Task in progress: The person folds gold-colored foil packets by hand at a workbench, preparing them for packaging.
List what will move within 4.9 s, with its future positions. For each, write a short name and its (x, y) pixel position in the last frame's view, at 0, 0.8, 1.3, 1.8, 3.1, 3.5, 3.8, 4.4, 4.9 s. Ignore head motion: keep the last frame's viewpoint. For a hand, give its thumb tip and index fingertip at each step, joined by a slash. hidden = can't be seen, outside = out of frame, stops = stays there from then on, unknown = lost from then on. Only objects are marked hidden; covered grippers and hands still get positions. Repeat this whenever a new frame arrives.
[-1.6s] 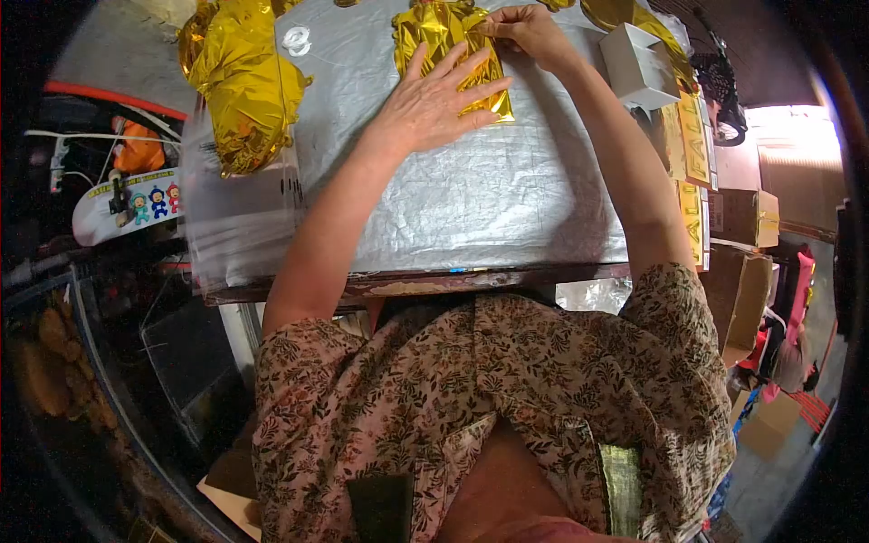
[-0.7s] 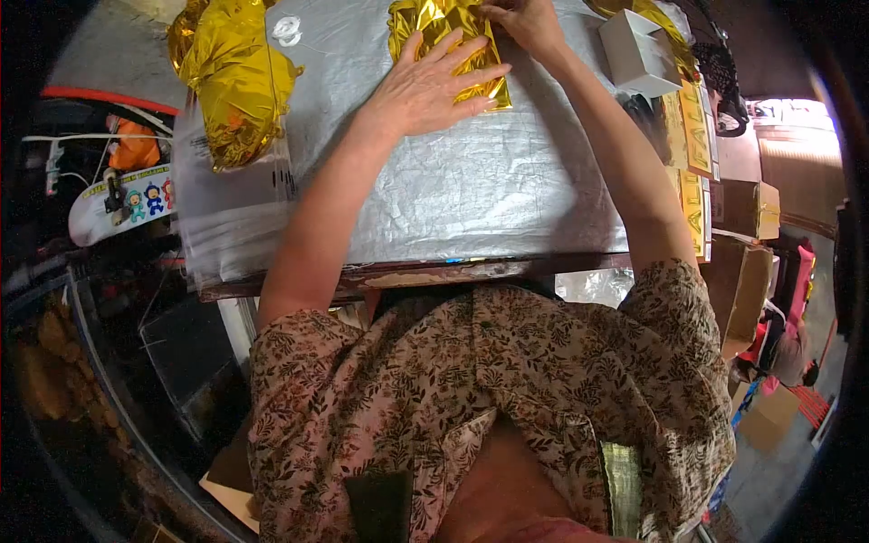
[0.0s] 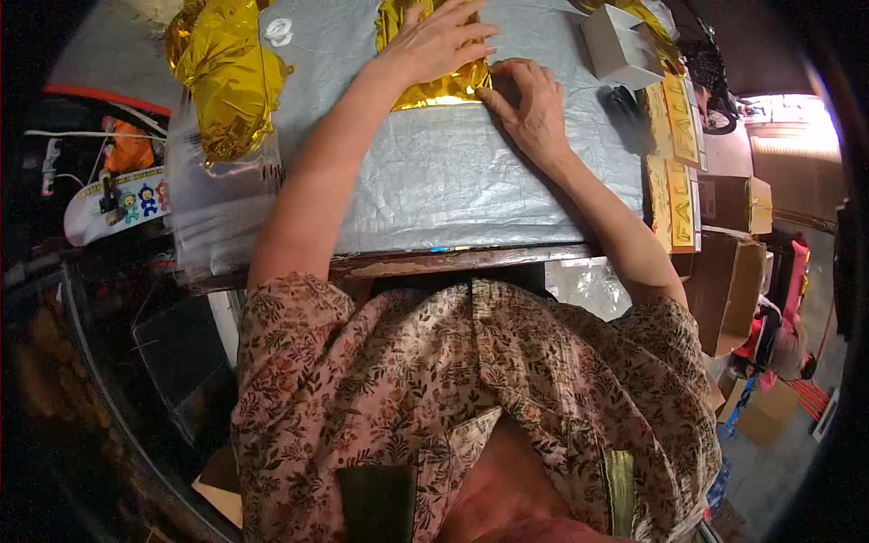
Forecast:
left hand: (484, 58)/(492, 33) (488, 72)/(488, 55) (480, 78)/(483, 61) (469, 52)/(478, 37) (468, 107)/(427, 34) (466, 103)/(430, 35) unknown
right hand: (483, 92)/(497, 72) (485, 95)/(499, 79) (485, 95)/(498, 78) (484, 96)/(497, 76) (469, 58)/(474, 69) (460, 45)/(466, 53) (469, 47)/(473, 55) (460, 39)/(473, 53) (461, 21)/(478, 30)

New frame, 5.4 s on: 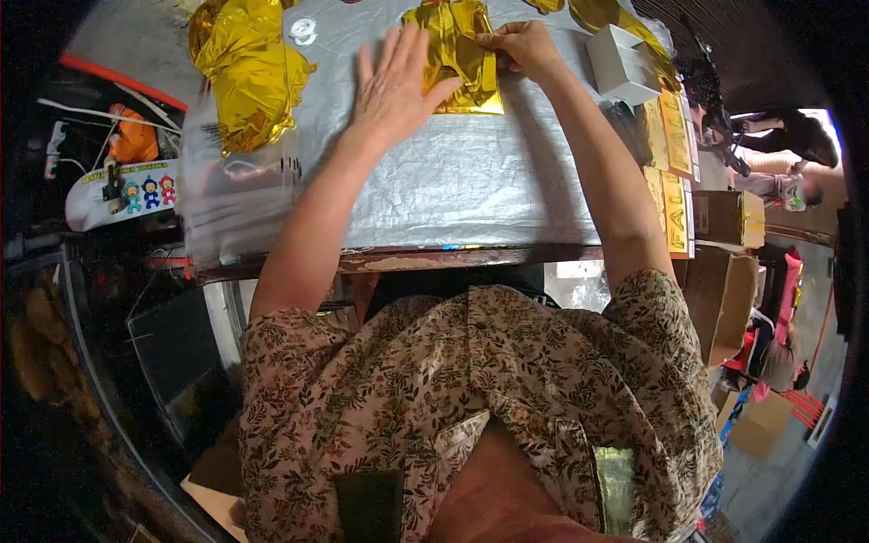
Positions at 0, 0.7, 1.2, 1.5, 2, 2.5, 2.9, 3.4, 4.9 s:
gold foil balloon with red valve: (451, 56) (450, 61) (451, 61) (452, 61) (451, 57) (451, 59) (456, 69) (450, 82) (461, 70)
left hand: (457, 85)/(420, 34) (480, 116)/(497, 90) (481, 100)/(466, 46) (486, 113)/(464, 48) (486, 114)/(461, 47) (486, 111)/(461, 44) (485, 59)/(495, 50) (493, 54)/(491, 47) (488, 125)/(477, 58)
right hand: (475, 36)/(488, 47) (470, 32)/(483, 45) (503, 61)/(503, 70) (496, 75)/(497, 80) (490, 81)/(492, 83) (490, 80)/(492, 87) (488, 89)/(494, 95) (499, 91)/(501, 100) (497, 69)/(506, 74)

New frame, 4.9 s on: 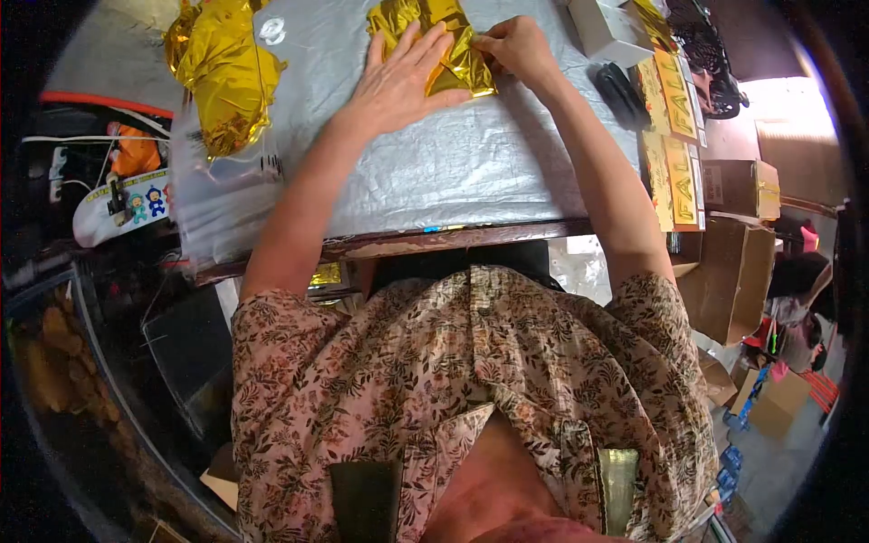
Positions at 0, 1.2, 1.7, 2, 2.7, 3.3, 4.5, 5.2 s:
gold foil balloon with red valve: (432, 46) (425, 54) (422, 46) (429, 47) (417, 33) (429, 106) stops
left hand: (464, 99)/(445, 32) (411, 79)/(403, 31) (411, 98)/(362, 41) (416, 104)/(363, 50) (396, 75)/(327, 28) (337, 87)/(352, 60) (380, 85)/(353, 57) (383, 104)/(375, 79)
right hand: (471, 41)/(482, 45) (447, 43)/(452, 17) (438, 47)/(453, 8) (458, 21)/(470, 17) outside (489, 112)/(472, 101) (423, 126)/(406, 105) (426, 132)/(401, 110)

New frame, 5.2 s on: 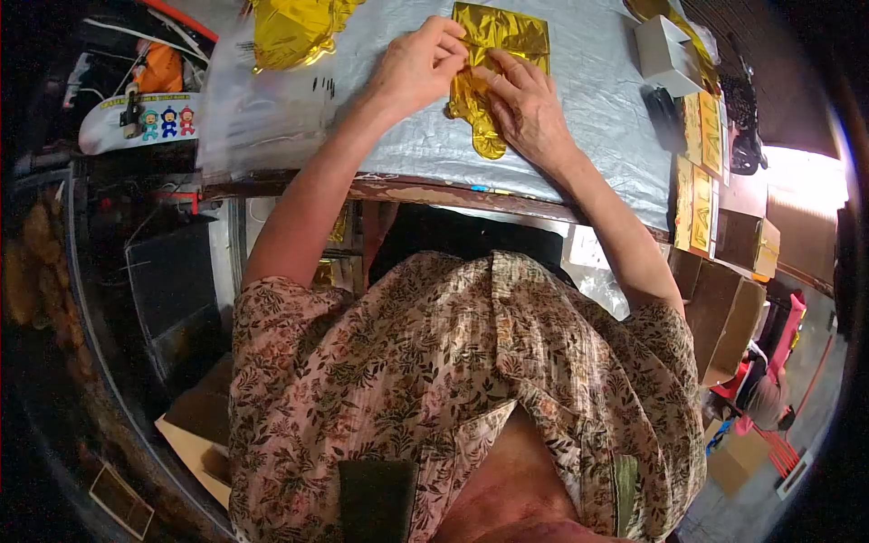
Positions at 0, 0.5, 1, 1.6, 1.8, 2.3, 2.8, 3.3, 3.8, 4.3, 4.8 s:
left hand: (459, 59)/(456, 35) (433, 53)/(434, 43) (455, 59)/(451, 46) (465, 73)/(460, 48) (462, 76)/(462, 49) (437, 33)/(475, 19) (442, 29)/(482, 28) (447, 28)/(478, 23) (473, 25)/(476, 15) (484, 34)/(478, 11) (475, 40)/(475, 13)
right hand: (493, 97)/(477, 69) (493, 95)/(476, 63) (492, 98)/(474, 64) (491, 98)/(474, 67) (493, 95)/(476, 63) (492, 100)/(474, 67) (488, 101)/(472, 66) (485, 103)/(470, 68) (484, 105)/(463, 70) (483, 106)/(461, 73) (506, 83)/(496, 43)

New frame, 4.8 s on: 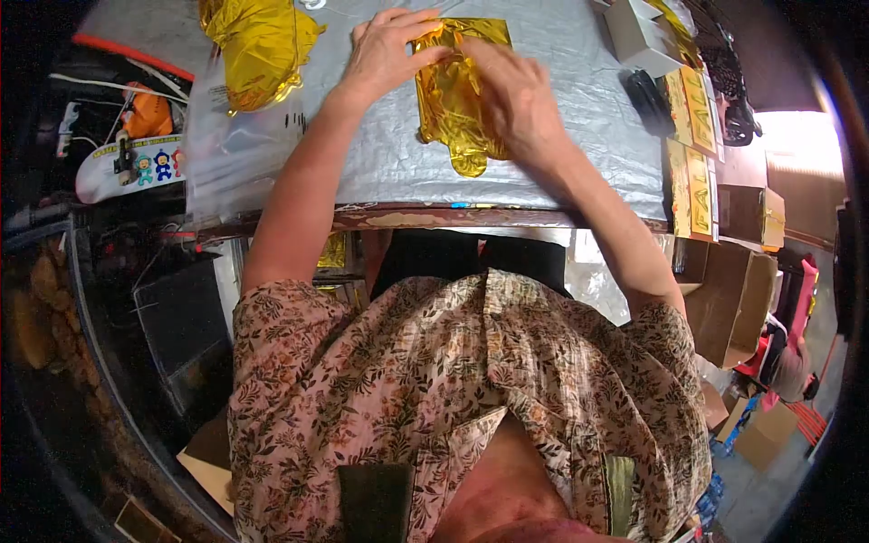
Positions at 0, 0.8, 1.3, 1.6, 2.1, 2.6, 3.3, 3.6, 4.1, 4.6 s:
gold foil balloon with red valve: (466, 90) (471, 95) (472, 94) (470, 93) (468, 94) (469, 90) (471, 91) (472, 90) (472, 76) (466, 64)
left hand: (439, 53)/(436, 25) (443, 61)/(450, 35) (444, 65)/(452, 37) (436, 74)/(444, 30) (404, 85)/(418, 41) (419, 102)/(464, 55) (400, 91)/(430, 60) (420, 72)/(480, 58) (427, 93)/(460, 78) (428, 93)/(450, 69)
right hand: (473, 93)/(455, 53) (501, 80)/(486, 49) (509, 86)/(495, 59) (507, 85)/(496, 61) (506, 85)/(497, 62) (507, 83)/(499, 61) (513, 82)/(500, 59) (516, 83)/(500, 61) (547, 95)/(533, 70) (517, 105)/(517, 80)

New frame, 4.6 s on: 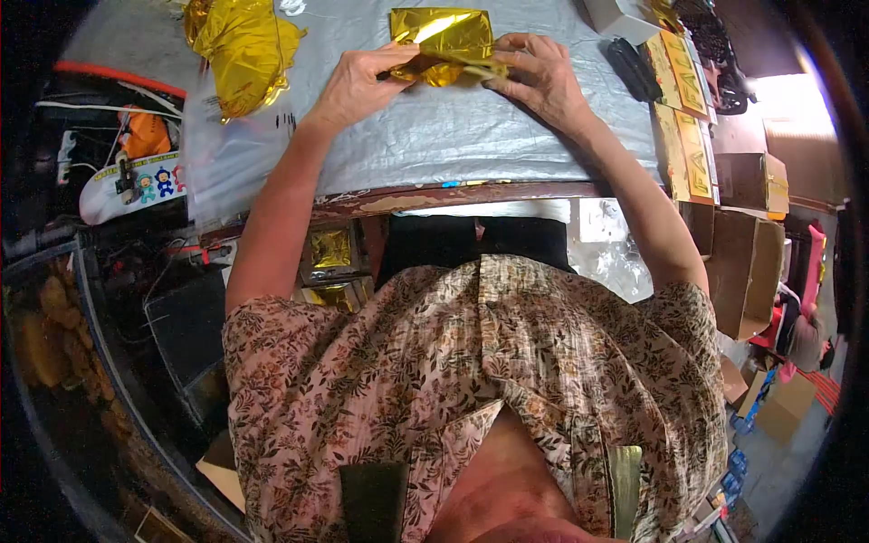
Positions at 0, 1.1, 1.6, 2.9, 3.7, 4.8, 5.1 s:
gold foil balloon with red valve: (443, 49) (446, 70) (441, 70) (434, 36) (432, 42) (432, 40) (437, 88)
left hand: (409, 81)/(427, 56) (389, 84)/(416, 70) (388, 81)/(412, 55) (403, 70)/(389, 72) (377, 48)/(370, 51) (413, 88)/(382, 47) (352, 94)/(370, 54)
right hand: (498, 83)/(495, 59) (498, 74)/(490, 58) (496, 74)/(489, 64) (496, 54)/(499, 56) (491, 55)/(497, 50) (495, 60)/(496, 59) (525, 76)/(496, 50)

